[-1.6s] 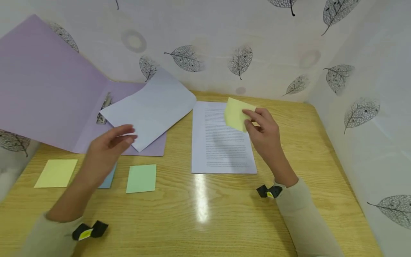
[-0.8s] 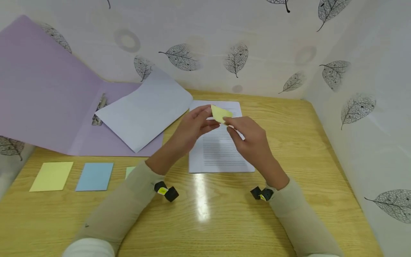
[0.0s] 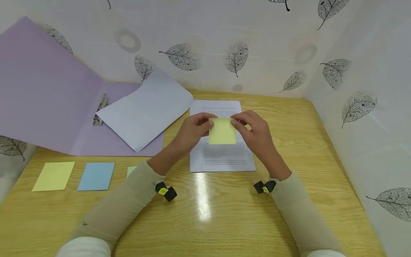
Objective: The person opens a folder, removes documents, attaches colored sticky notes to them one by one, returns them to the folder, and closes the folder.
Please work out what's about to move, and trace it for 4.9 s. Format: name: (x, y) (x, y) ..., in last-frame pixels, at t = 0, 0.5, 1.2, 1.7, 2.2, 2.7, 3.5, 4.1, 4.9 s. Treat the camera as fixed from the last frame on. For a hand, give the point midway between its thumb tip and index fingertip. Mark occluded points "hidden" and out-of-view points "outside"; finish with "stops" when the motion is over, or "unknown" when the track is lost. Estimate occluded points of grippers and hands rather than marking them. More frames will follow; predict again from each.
yellow sticky note: (222, 131) (223, 134) (219, 143) stops
left hand: (215, 120) (214, 124) (210, 133) (209, 135) (209, 134) (209, 134) (207, 134) (206, 133) (116, 96)
right hand: (231, 121) (231, 122) (227, 133) (226, 136) (226, 134) (225, 133) (237, 131) (243, 130) (243, 130)

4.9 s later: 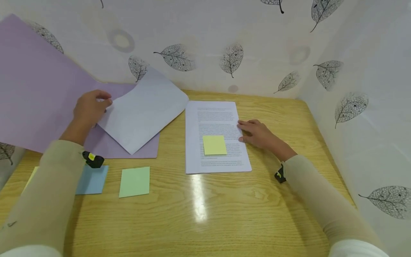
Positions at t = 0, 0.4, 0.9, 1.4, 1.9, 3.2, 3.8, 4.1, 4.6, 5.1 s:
left hand: (109, 97) (111, 103) (112, 107) (113, 109) (118, 108) (137, 102) (169, 106) (192, 113) (219, 126) (234, 138)

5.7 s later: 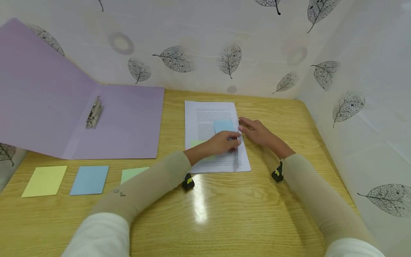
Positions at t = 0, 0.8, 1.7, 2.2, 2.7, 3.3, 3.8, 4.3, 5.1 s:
left hand: (241, 139) (212, 124) (186, 122) (187, 125) (184, 126) (181, 125) (176, 124) (129, 123) (18, 138)
right hand: (239, 122) (238, 130) (237, 131) (235, 133) (238, 131) (233, 129) (229, 132) stops

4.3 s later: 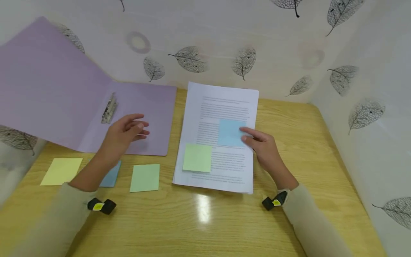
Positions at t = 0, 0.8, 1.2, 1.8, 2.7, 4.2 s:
purple folder with metal clip: (99, 112) (99, 112) (99, 113) (121, 117) (175, 124) (185, 128)
left hand: (143, 120) (41, 131) (52, 126) (79, 134) (146, 144) (159, 149)

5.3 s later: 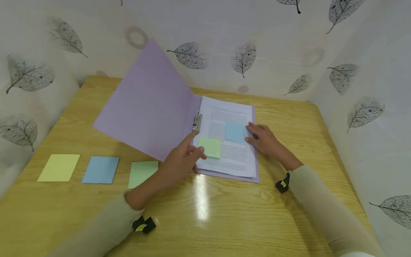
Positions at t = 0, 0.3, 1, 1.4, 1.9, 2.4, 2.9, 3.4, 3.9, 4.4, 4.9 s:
left hand: (200, 137) (213, 107) (199, 104) (198, 105) (197, 110) (196, 119) (193, 125) (190, 135) (192, 135) (191, 134) (180, 121)

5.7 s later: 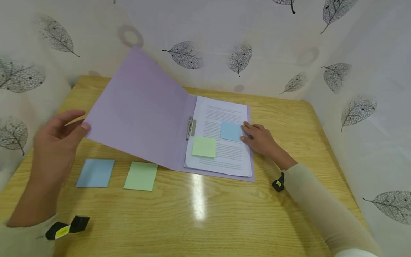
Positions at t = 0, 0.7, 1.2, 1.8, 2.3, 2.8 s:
purple folder with metal clip: (180, 128) (184, 128) (222, 127) (220, 135) (220, 135) (216, 141)
left hand: (86, 119) (159, 118) (210, 149) (220, 164) (208, 135) (201, 141)

